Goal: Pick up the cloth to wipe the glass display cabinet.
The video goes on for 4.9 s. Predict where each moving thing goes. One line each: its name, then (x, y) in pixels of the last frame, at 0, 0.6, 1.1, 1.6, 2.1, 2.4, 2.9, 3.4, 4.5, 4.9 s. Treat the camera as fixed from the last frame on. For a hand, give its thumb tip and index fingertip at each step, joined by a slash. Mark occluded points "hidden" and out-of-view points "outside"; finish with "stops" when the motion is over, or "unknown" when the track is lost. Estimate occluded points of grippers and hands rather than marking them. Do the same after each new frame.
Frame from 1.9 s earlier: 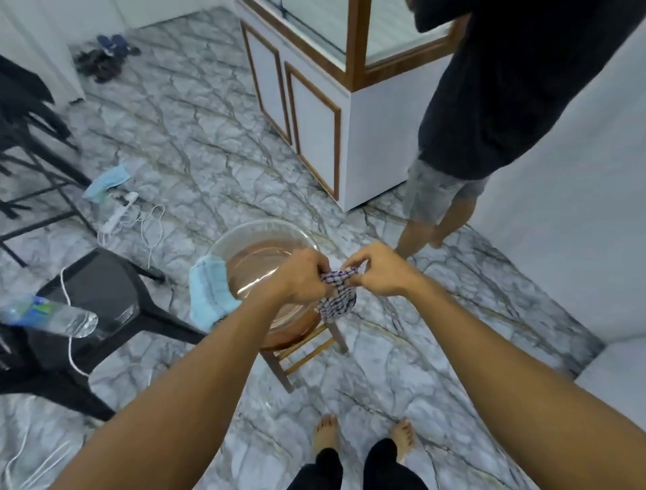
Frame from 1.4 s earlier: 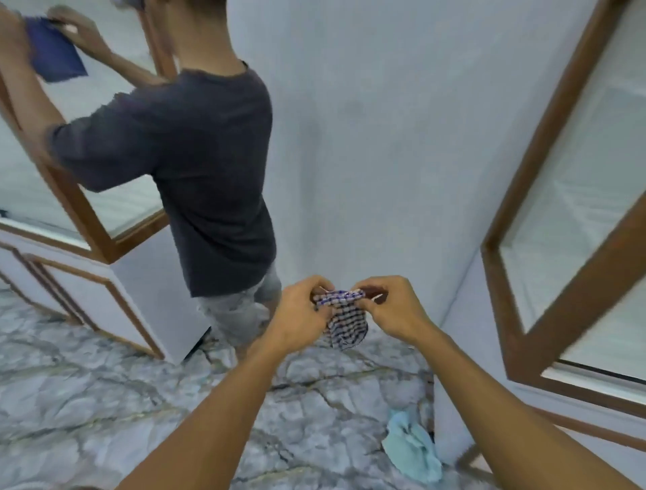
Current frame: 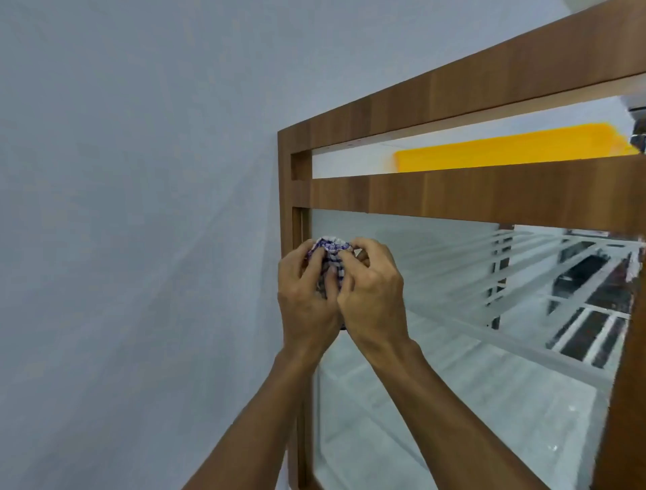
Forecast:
blue and white checkered cloth: (331, 261) (312, 227) (321, 228) (321, 232) (333, 241) (337, 235) (357, 235) (360, 240) (512, 267) (557, 274)
left hand: (332, 266)/(322, 245) (319, 249)/(311, 222) (332, 247)/(325, 215) (332, 249)/(327, 220) (338, 266)/(338, 234) (345, 257)/(343, 225) (365, 257)/(364, 222) (376, 259)/(369, 226) (542, 297)/(537, 242) (591, 317)/(580, 246)
right hand: (338, 271)/(344, 256) (331, 240)/(328, 231) (346, 256)/(346, 228) (357, 259)/(361, 225) (356, 259)/(362, 225) (360, 259)/(365, 227) (380, 264)/(387, 228) (444, 283)/(454, 240) outside outside

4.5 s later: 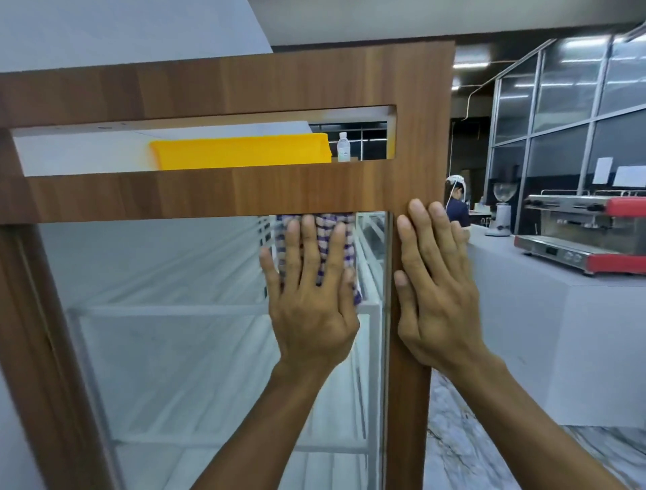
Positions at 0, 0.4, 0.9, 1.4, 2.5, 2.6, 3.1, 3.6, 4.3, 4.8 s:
blue and white checkered cloth: (320, 248) (349, 245) (332, 244) (189, 249) (97, 290) (155, 286) (197, 273) (312, 284) (321, 296) (197, 296)
left hand: (344, 265)/(332, 224) (372, 270)/(358, 223) (350, 272)/(346, 228) (205, 274)/(200, 232) (128, 303)/(106, 268) (173, 314)/(165, 274) (226, 293)/(204, 253) (329, 317)/(325, 275) (341, 326)/(334, 283) (216, 323)/(203, 282)
right hand: (404, 262)/(411, 212) (404, 264)/(411, 216) (394, 268)/(410, 217) (218, 274)/(237, 228) (179, 301)/(178, 264) (194, 298)/(194, 260) (279, 294)/(281, 257) (375, 297)/(390, 255) (363, 314)/(370, 269) (224, 312)/(233, 266)

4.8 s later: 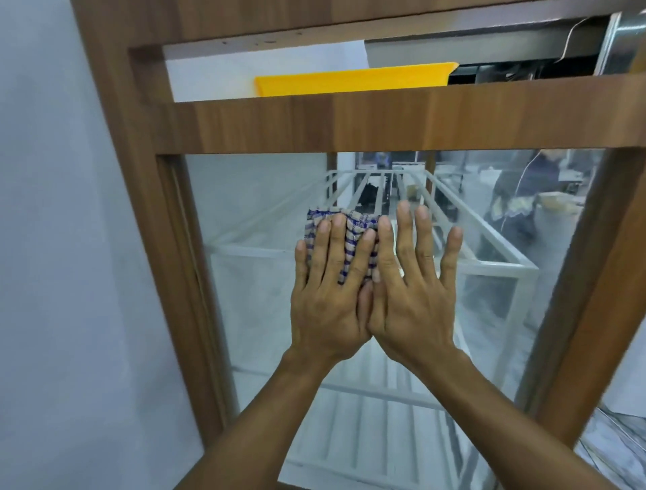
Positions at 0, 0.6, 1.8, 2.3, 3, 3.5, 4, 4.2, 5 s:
blue and white checkered cloth: (347, 240) (217, 250) (499, 288) (514, 302) (320, 280) (222, 292) (343, 294) (400, 294) (531, 289)
left hand: (365, 270)/(355, 226) (244, 272)/(219, 234) (506, 322)/(526, 280) (530, 339)/(541, 293) (341, 305)/(331, 264) (251, 309)/(223, 273) (365, 318)/(355, 276) (420, 322)/(417, 278) (555, 326)/(562, 279)
right hand: (383, 260)/(393, 210) (291, 267)/(279, 223) (565, 306)/(587, 259) (568, 321)/(585, 275) (353, 293)/(361, 251) (313, 299)/(300, 259) (395, 311)/(396, 271) (435, 313)/(440, 271) (582, 339)/(613, 294)

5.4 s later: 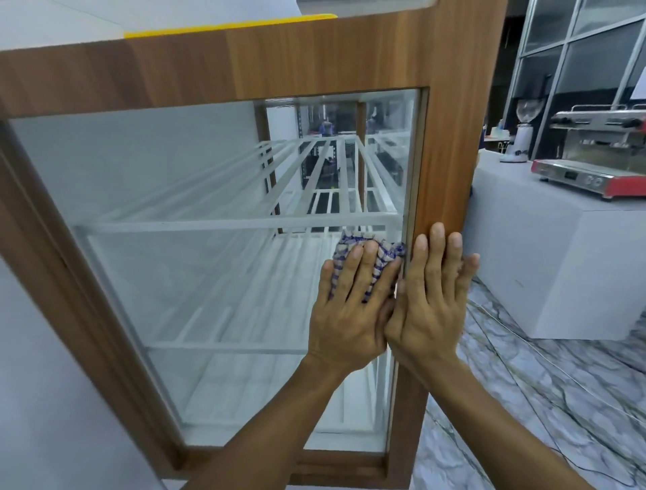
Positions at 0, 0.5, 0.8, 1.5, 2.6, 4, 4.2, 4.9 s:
blue and white checkered cloth: (369, 262) (273, 268) (179, 279) (176, 295) (285, 325) (142, 350) (132, 362) (277, 370)
left hand: (389, 292)/(386, 250) (292, 294)/(284, 257) (206, 300)/(182, 265) (198, 320)/(177, 285) (308, 342)/(295, 310) (171, 362)/(143, 333) (161, 373)/(127, 342) (293, 387)/(287, 363)
right hand: (411, 276)/(434, 235) (302, 284)/(317, 241) (210, 296)/(215, 254) (228, 306)/(216, 272) (357, 344)/(366, 305) (182, 363)/(171, 332) (187, 368)/(178, 335) (299, 382)/(300, 344)

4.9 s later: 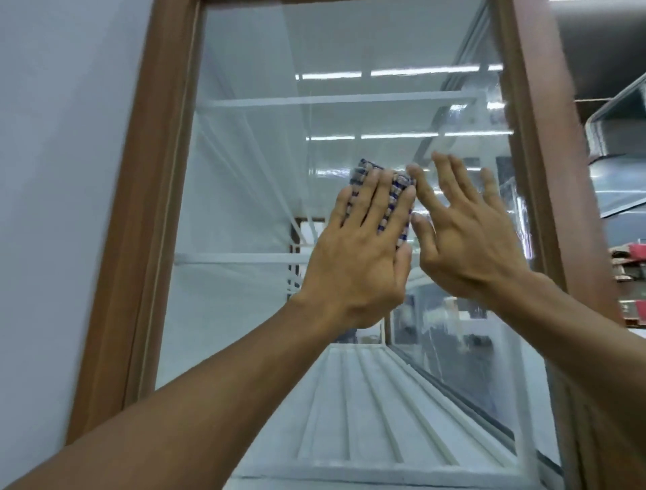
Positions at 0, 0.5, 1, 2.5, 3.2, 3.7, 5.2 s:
blue and white checkered cloth: (384, 197) (459, 164) (416, 233) (397, 248) (469, 277) (386, 314) (414, 306)
left hand: (402, 240)/(400, 181) (489, 205)/(482, 150) (435, 276)/(434, 218) (428, 293)/(412, 235) (497, 327)/(487, 266) (399, 360)/(403, 300) (445, 359)/(436, 296)
right hand: (415, 211)/(414, 160) (542, 233)/(556, 177) (470, 265)/(486, 211) (438, 284)/(442, 229) (560, 327)/(580, 272) (428, 329)/(443, 274) (457, 349)/(471, 290)

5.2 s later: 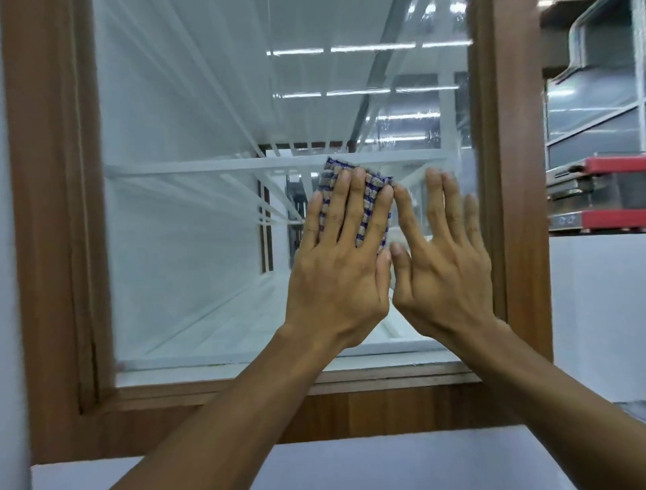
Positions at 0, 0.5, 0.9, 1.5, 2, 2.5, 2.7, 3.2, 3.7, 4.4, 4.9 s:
blue and white checkered cloth: (356, 197) (463, 226) (465, 243) (398, 261) (180, 263) (235, 267) (344, 248) (456, 312) (427, 335) (322, 340) (197, 347)
left hand: (384, 245)/(377, 186) (488, 279)/(484, 218) (486, 296)/(487, 238) (419, 306)/(417, 249) (214, 298)/(193, 242) (265, 305)/(249, 248) (365, 296)/(362, 238) (443, 356)/(477, 318) (418, 379)/(448, 350) (319, 387)/(348, 350) (209, 394)/(228, 347)
right hand: (397, 236)/(412, 180) (513, 268)/(530, 217) (519, 299)/(540, 251) (430, 303)/(443, 246) (224, 292)/(222, 229) (287, 301)/(280, 247) (379, 295)/(392, 239) (470, 367)/(511, 318) (455, 375)/(506, 334) (352, 376)/(379, 323) (231, 387)/(244, 325)

